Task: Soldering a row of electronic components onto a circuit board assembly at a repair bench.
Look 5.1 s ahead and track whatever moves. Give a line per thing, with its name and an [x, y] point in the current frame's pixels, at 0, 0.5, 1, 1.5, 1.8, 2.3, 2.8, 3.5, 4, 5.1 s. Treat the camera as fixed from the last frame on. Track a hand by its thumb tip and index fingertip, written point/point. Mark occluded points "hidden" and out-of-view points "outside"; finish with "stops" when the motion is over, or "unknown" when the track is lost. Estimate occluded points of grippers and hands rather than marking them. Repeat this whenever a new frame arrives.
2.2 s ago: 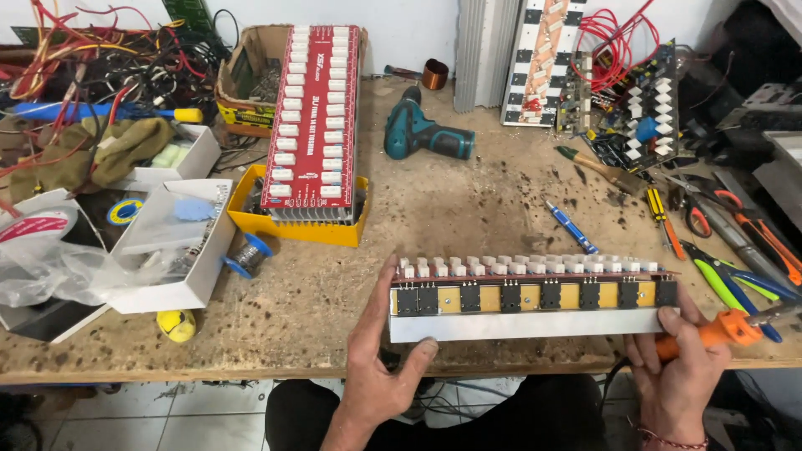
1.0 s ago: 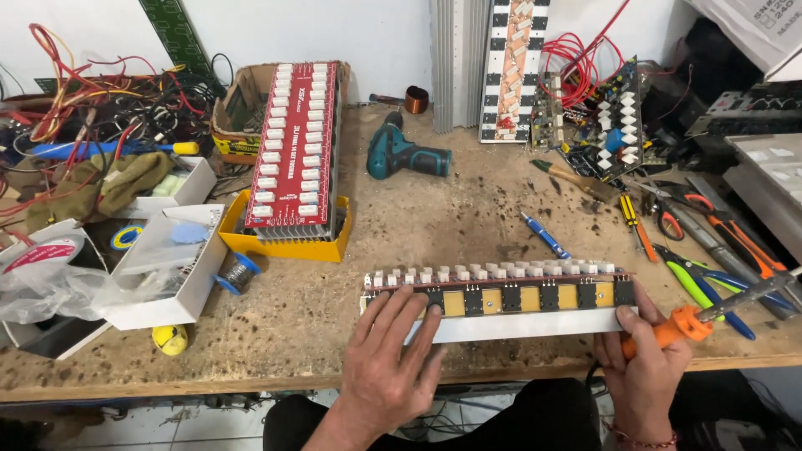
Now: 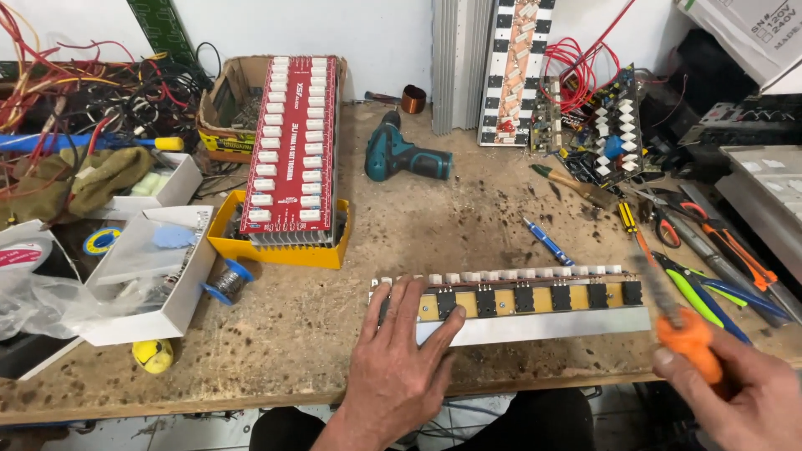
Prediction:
red amplifier circuit board on aluminium heatsink: [509, 304] [495, 304] [491, 304] [488, 303] [489, 303] [491, 301] [496, 300] [500, 299] [502, 297] [508, 300]
orange-handled soldering iron: [684, 333] [564, 321] [553, 315] [547, 313] [543, 315] [545, 315] [545, 314] [549, 318] [549, 314] [559, 318]
right hand: [663, 355]/[663, 311] [587, 340]/[576, 297] [576, 328]/[561, 295] [571, 326]/[558, 297] [581, 329]/[561, 306] [585, 332]/[564, 312] [588, 332]/[568, 315] [587, 323]/[565, 312] [584, 321]/[569, 311] [587, 329]/[576, 311]

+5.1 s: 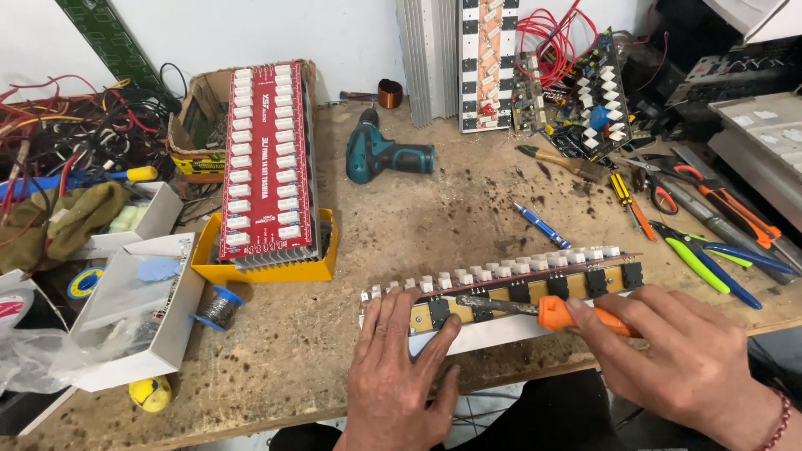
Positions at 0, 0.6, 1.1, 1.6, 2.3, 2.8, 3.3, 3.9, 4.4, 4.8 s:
orange-handled soldering iron: [555, 313] [552, 311] [565, 314] [561, 313] [558, 308] [571, 308] [615, 280] [626, 285] [642, 294] [646, 299]
left hand: [453, 363]/[457, 319] [454, 365]/[456, 319] [458, 364]/[458, 316] [457, 367]/[460, 313] [460, 367]/[461, 315] [461, 367]/[461, 315] [462, 368]/[462, 319] [458, 377]/[461, 332] [433, 371]/[429, 330] [428, 374]/[429, 336]
right hand: [586, 322]/[572, 304] [586, 317]/[570, 304] [596, 318]/[582, 305] [602, 319]/[579, 304] [589, 312]/[578, 302] [601, 304]/[593, 305] [620, 305]/[634, 281] [621, 306]/[641, 298] [635, 311]/[646, 322] [635, 316]/[644, 330]

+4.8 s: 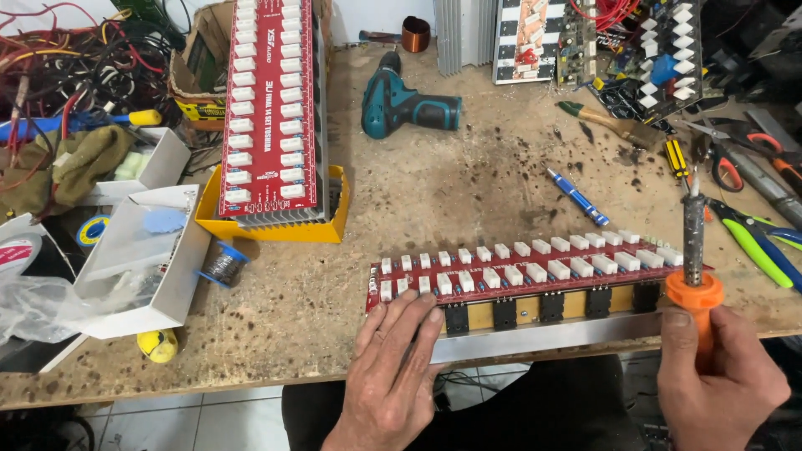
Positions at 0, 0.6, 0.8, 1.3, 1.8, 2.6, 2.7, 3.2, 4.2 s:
red amplifier circuit board on aluminium heatsink: [529, 296] [527, 287] [526, 279] [540, 275] [560, 270] [542, 281] [535, 285] [527, 291] [530, 304]
orange-handled soldering iron: [693, 289] [686, 268] [697, 243] [749, 238] [749, 245] [749, 257] [770, 259] [753, 264] [763, 291]
left hand: [433, 357]/[437, 316] [435, 332]/[428, 290] [428, 326]/[427, 280] [421, 321]/[447, 289] [440, 302]/[468, 286] [446, 328]/[428, 279] [443, 330]/[427, 283] [440, 339]/[378, 267] [442, 353]/[375, 285]
right hand: [677, 307]/[685, 323] [674, 291]/[688, 300] [691, 269]/[726, 246] [703, 246]/[720, 239] [701, 260]/[675, 250] [694, 267]/[691, 246] [692, 274]/[695, 235] [695, 272]/[675, 238] [700, 293]/[689, 249]

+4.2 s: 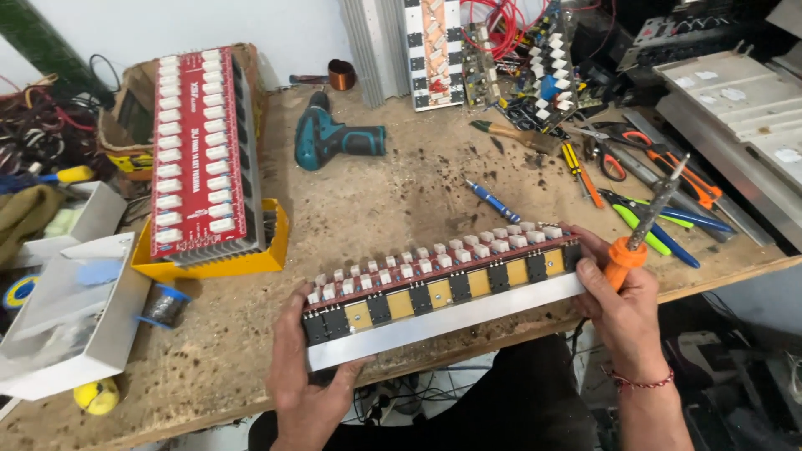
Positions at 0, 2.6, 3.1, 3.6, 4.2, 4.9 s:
red amplifier circuit board on aluminium heatsink: [444, 293] hidden hidden [412, 280] [436, 277] [434, 280]

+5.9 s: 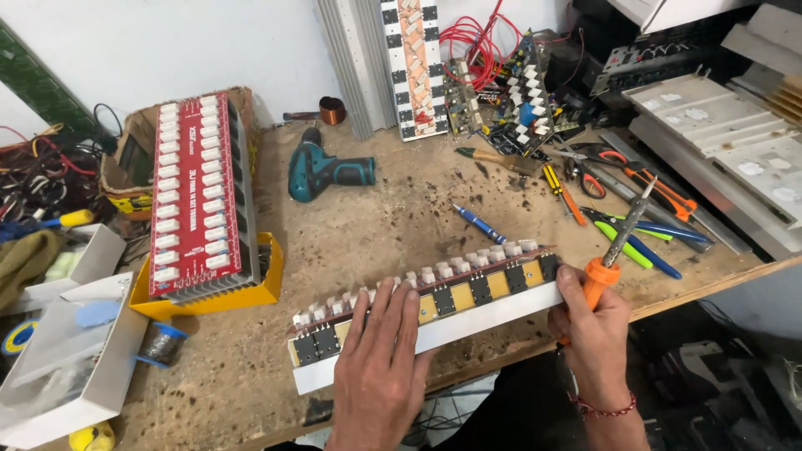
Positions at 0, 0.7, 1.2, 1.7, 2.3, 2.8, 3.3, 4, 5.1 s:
red amplifier circuit board on aluminium heatsink: [430, 311] [427, 309] [428, 314] [432, 319] [433, 334] [432, 341] [436, 321] [430, 312] [428, 308]
orange-handled soldering iron: [601, 272] [610, 270] [608, 268] [612, 277] [623, 313] [624, 338] [620, 323] [611, 275] [604, 258]
left hand: [437, 347]/[412, 297] [433, 349]/[414, 295] [433, 347]/[415, 298] [437, 353]/[419, 310] [445, 385]/[428, 353] [445, 399]/[435, 387] [435, 375]/[422, 350] [431, 345]/[403, 300] [408, 352]/[377, 295]
right hand: [564, 273]/[554, 284] [566, 276]/[555, 254] [563, 276]/[549, 250] [565, 283]/[553, 256] [573, 314]/[566, 280] [574, 339]/[571, 302] [571, 321]/[568, 287] [566, 277]/[546, 251] [551, 261]/[544, 248]

